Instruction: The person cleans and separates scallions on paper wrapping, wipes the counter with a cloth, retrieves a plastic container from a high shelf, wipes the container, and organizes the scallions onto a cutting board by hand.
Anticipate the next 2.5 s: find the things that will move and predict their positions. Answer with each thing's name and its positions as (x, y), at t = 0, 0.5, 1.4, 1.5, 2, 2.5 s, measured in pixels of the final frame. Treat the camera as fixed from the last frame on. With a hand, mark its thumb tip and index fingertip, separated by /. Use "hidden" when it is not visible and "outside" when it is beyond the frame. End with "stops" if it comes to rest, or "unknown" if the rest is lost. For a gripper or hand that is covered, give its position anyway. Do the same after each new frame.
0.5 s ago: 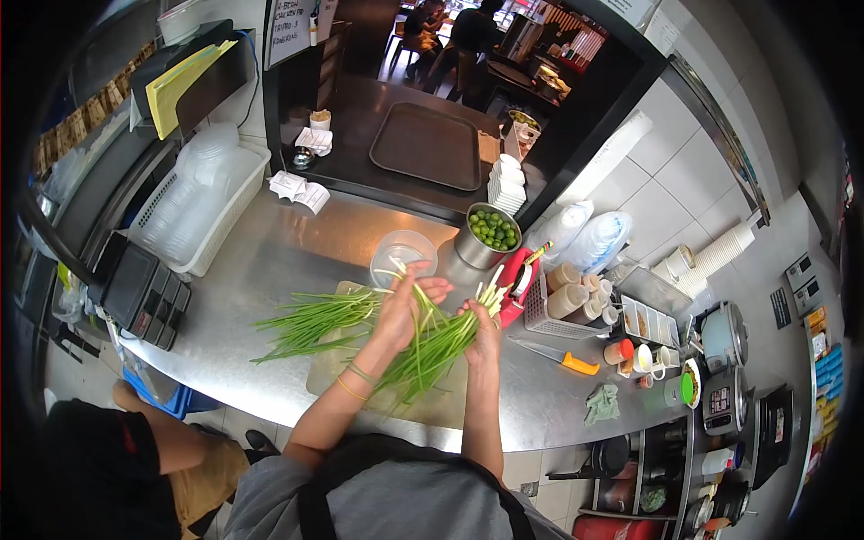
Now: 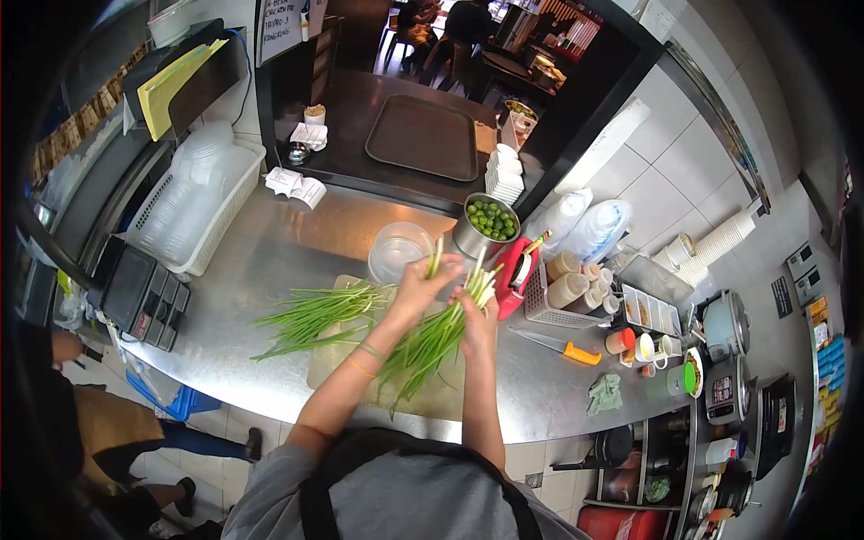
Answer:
small bunch of scallions: (421, 300) (431, 294) (441, 277) (432, 264) (371, 300) (365, 325)
left hand: (458, 266)/(458, 264) (450, 254)/(449, 257) (415, 223)/(426, 225) (400, 208)/(413, 211) (433, 277)/(424, 272) (424, 317)/(421, 309)
right hand: (460, 288)/(466, 279) (470, 280)/(469, 274) (472, 284)/(472, 283) (482, 285)/(480, 288) (496, 289)/(497, 285) (495, 291)/(495, 287)

